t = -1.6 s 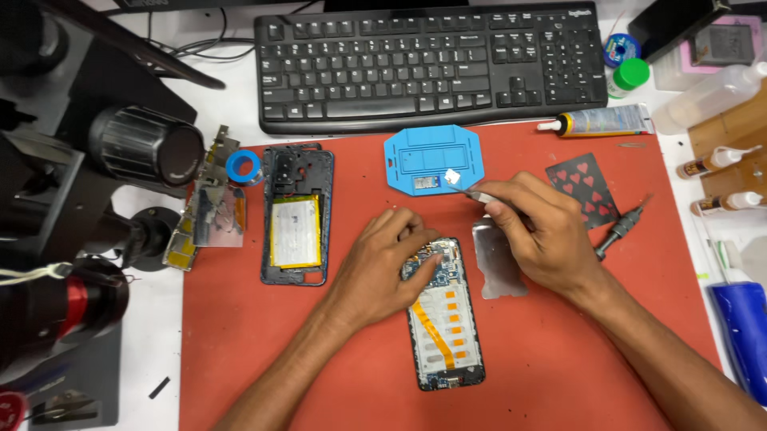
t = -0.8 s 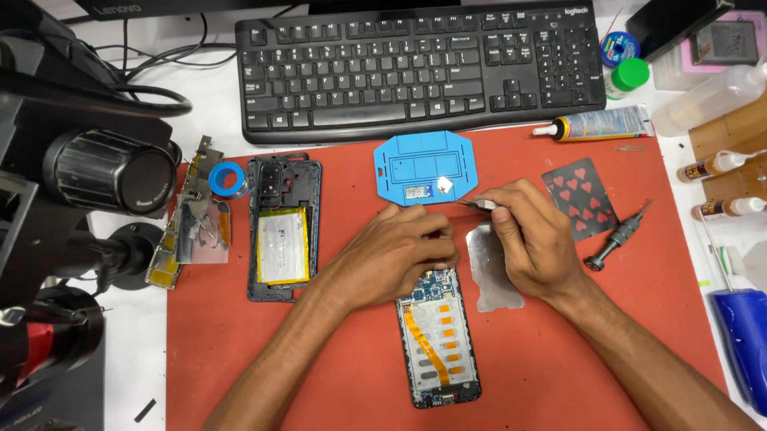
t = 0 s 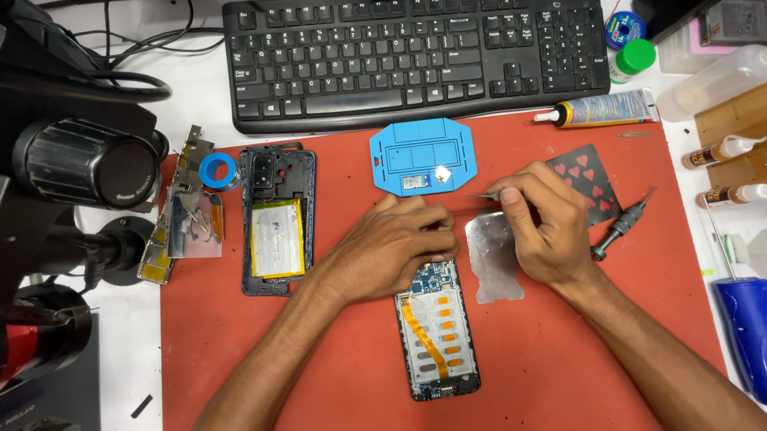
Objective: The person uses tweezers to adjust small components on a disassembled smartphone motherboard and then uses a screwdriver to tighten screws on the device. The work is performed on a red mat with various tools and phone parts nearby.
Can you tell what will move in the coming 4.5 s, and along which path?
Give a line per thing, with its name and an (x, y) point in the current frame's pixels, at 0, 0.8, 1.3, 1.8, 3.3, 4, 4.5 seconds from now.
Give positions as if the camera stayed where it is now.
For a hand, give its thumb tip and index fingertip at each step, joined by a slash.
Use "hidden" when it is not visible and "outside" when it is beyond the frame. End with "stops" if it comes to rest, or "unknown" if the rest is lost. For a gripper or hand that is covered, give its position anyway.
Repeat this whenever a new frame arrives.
metal tweezers: (494, 195) (486, 202) (485, 202) (493, 194) (500, 216) stops
left hand: (444, 254)/(448, 258) (441, 255)/(456, 259) (442, 253)/(456, 259) (443, 251)/(454, 250) (434, 266)/(439, 245) stops
right hand: (507, 183)/(488, 192) (498, 187)/(482, 198) (497, 187)/(481, 197) (504, 181)/(486, 192) (468, 239)/(474, 241) stops

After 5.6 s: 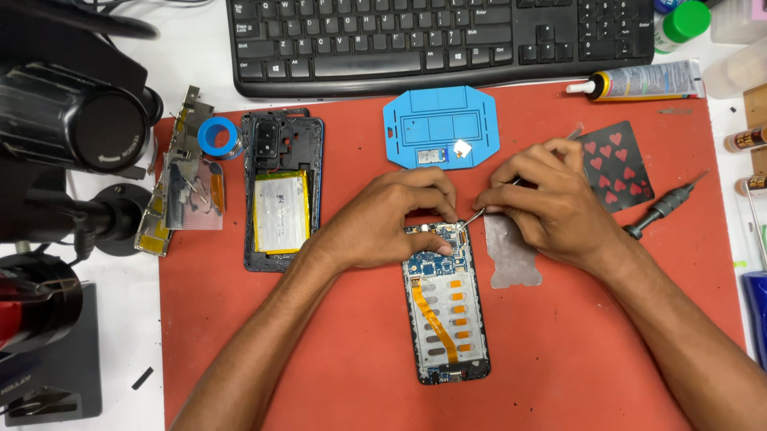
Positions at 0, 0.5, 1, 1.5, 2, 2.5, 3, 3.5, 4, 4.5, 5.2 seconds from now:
metal tweezers: (515, 181) (507, 177) (507, 179) (503, 179) (503, 179) (502, 178) (504, 179) (506, 180) (504, 185) (500, 184) (507, 175)
left hand: (454, 256)/(453, 228) (456, 251)/(452, 229) (456, 252)/(452, 229) (455, 252)/(453, 229) (457, 254)/(455, 231) (459, 256)/(456, 231) (458, 257)/(457, 233) (457, 258)/(458, 233) (458, 258)/(459, 235) (457, 257)/(459, 234) (450, 234)/(462, 233)

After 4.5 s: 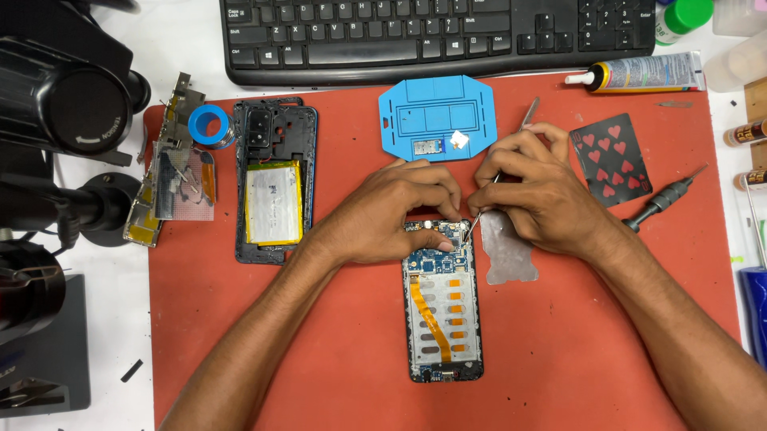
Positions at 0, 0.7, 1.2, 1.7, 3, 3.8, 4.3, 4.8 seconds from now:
metal tweezers: (496, 176) (504, 166) (492, 195) (492, 190) (484, 286) stops
left hand: (452, 250)/(455, 226) (445, 225)/(457, 225) (442, 231)/(454, 224) (440, 234)/(452, 223) (414, 227)/(423, 227) stops
right hand: (506, 181)/(473, 208) (494, 175)/(475, 202) (496, 181)/(484, 183) (492, 189)/(481, 175) (448, 289)/(445, 273) stops

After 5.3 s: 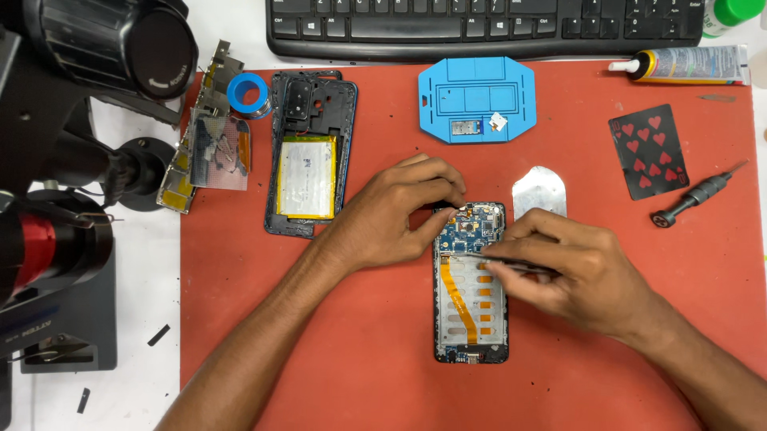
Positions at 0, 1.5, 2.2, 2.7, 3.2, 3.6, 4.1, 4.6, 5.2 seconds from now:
metal tweezers: (519, 265) (514, 271) (514, 268) (515, 267) (515, 266) (494, 265) (517, 263) (519, 261) (544, 223)
right hand: (488, 268)/(488, 251) (488, 277)/(488, 263) (482, 272)/(485, 257) (479, 274)/(499, 256) (480, 273)/(496, 251) (481, 270)/(496, 259) (479, 272)/(501, 262) (488, 266)/(508, 257) (522, 224)/(515, 212)

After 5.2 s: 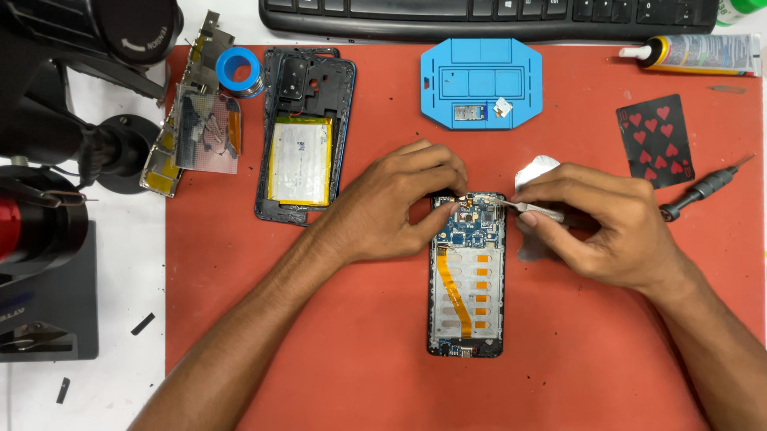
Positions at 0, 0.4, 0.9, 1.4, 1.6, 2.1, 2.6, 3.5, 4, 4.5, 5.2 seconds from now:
metal tweezers: (549, 213) (550, 209) (546, 212) (566, 207) (582, 230) (587, 217) (585, 202) (579, 199) (549, 156) stops
opened smartphone with motherboard and orange flex cable: (466, 275) (469, 275) (469, 275) (474, 282) (481, 283) (479, 276) (461, 243) (471, 264) stops
left hand: (455, 205)/(460, 201) (434, 315)/(503, 178) (431, 307)/(512, 192) (437, 322)/(518, 192) (440, 325)/(525, 216) (470, 323)/(484, 223) (496, 291)/(425, 232) (508, 258)/(423, 267) (482, 215)/(476, 163) (467, 194)/(456, 179) (454, 171)/(456, 172)
right hand: (525, 215)/(519, 201) (537, 212)/(520, 206) (525, 221)/(521, 202) (557, 207)/(543, 192) (564, 224)/(559, 210) (561, 204)/(578, 196) (564, 182)/(584, 169) (554, 182)/(565, 165) (501, 222)/(521, 185) (500, 194)/(506, 180) (493, 193)/(497, 181)

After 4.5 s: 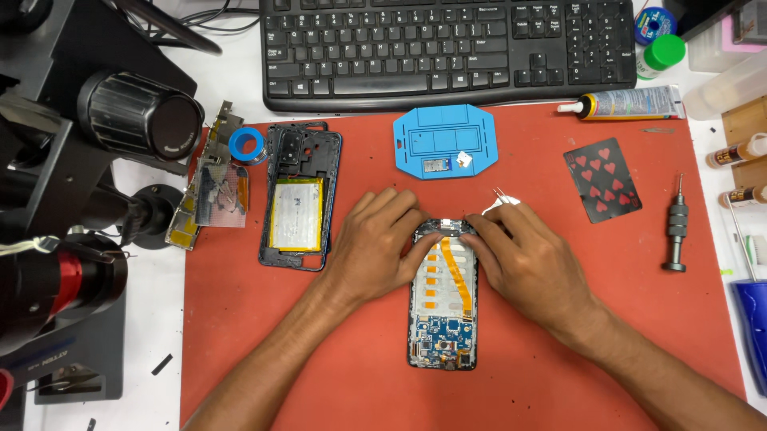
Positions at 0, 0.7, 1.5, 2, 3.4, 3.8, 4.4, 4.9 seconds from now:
opened smartphone with motherboard and orange flex cable: (443, 292) (444, 294) (452, 292) (450, 293) (462, 299) (453, 294) stops
grey precision screwdriver: (677, 223) (677, 223) (677, 223) (677, 223) (578, 240) (512, 237) (497, 171) (483, 200)
left hand: (437, 234)/(427, 222) (421, 215)/(424, 216) (441, 234)/(435, 219) (447, 239)/(440, 220) (486, 220)/(487, 202) (464, 209)/(471, 209) (398, 149)/(381, 165) (378, 145)/(370, 162)
right hand: (467, 232)/(471, 220) (460, 232)/(463, 221) (467, 230)/(468, 220) (508, 228)/(507, 224) (617, 264)/(625, 264) (545, 248)/(550, 248) (528, 183)/(532, 181) (517, 215)/(509, 210)

